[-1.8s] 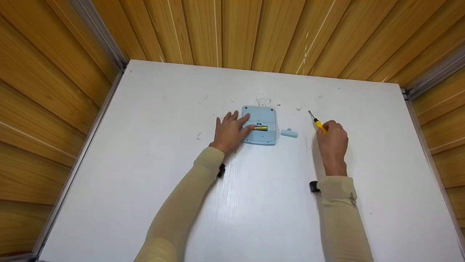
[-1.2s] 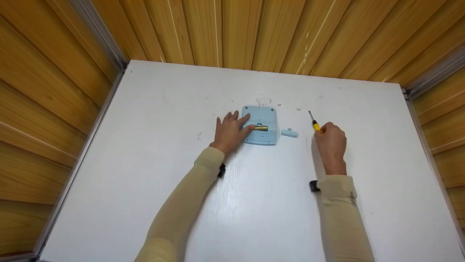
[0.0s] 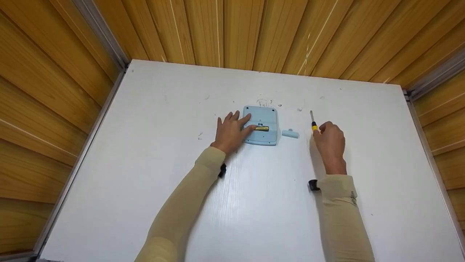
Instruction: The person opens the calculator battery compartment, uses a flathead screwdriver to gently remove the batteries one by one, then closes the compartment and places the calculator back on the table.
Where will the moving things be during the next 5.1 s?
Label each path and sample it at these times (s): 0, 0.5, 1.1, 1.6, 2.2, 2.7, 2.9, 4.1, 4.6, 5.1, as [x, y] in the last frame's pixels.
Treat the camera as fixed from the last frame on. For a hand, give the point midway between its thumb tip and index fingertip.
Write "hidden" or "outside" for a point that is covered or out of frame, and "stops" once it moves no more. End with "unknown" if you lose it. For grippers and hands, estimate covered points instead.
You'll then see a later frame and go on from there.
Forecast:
right hand: [323, 132] [313, 128] [296, 127] [285, 127] [275, 129] [268, 132] stops

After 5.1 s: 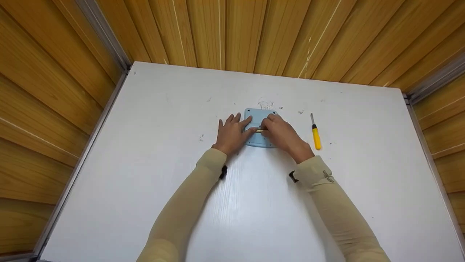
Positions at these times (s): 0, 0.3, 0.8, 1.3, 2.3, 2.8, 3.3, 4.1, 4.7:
gold and black battery: [262, 131] [262, 131] [262, 131] [264, 130] [268, 123] [274, 118] [280, 114] [287, 114] [287, 116]
right hand: [266, 134] [266, 133] [269, 132] [270, 133] [273, 126] [279, 121] [286, 117] [292, 117] [293, 119]

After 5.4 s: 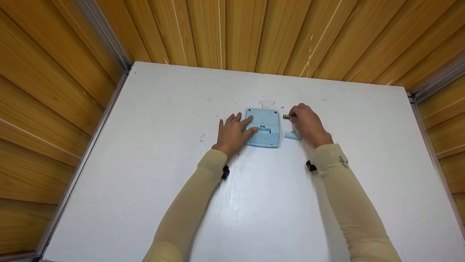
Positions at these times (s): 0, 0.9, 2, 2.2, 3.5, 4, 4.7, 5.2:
right hand: [294, 120] [295, 118] [294, 130] [293, 131] [297, 136] [298, 135] [303, 131] [295, 125]

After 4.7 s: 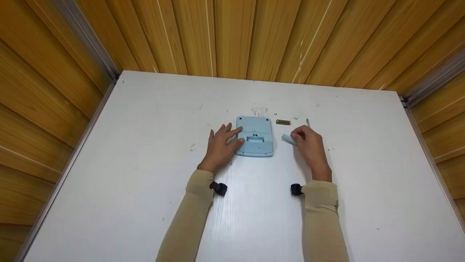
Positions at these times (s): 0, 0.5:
light blue battery cover: [289, 140] [281, 134]
right hand: [297, 137] [289, 132]

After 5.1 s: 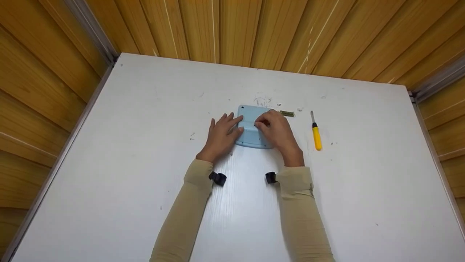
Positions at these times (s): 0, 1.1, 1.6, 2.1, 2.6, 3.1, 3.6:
left hand: [246, 124] [243, 123] [242, 126] [242, 130] [242, 133] [242, 138] [246, 132]
right hand: [260, 126] [265, 125] [271, 125] [276, 136] [275, 138] [274, 143] [274, 137]

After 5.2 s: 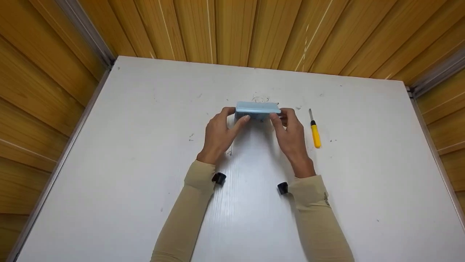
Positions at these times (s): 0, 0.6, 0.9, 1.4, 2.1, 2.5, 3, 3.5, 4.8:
light blue calculator: [257, 111] [257, 110] [258, 112] [258, 114] [256, 114] [254, 118] [255, 124] [253, 127] [252, 132]
left hand: [245, 115] [245, 112] [246, 113] [244, 112] [241, 109] [240, 111] [244, 119] [244, 125] [243, 131]
right hand: [277, 115] [277, 113] [276, 114] [276, 114] [278, 111] [275, 114] [272, 121] [270, 127] [269, 132]

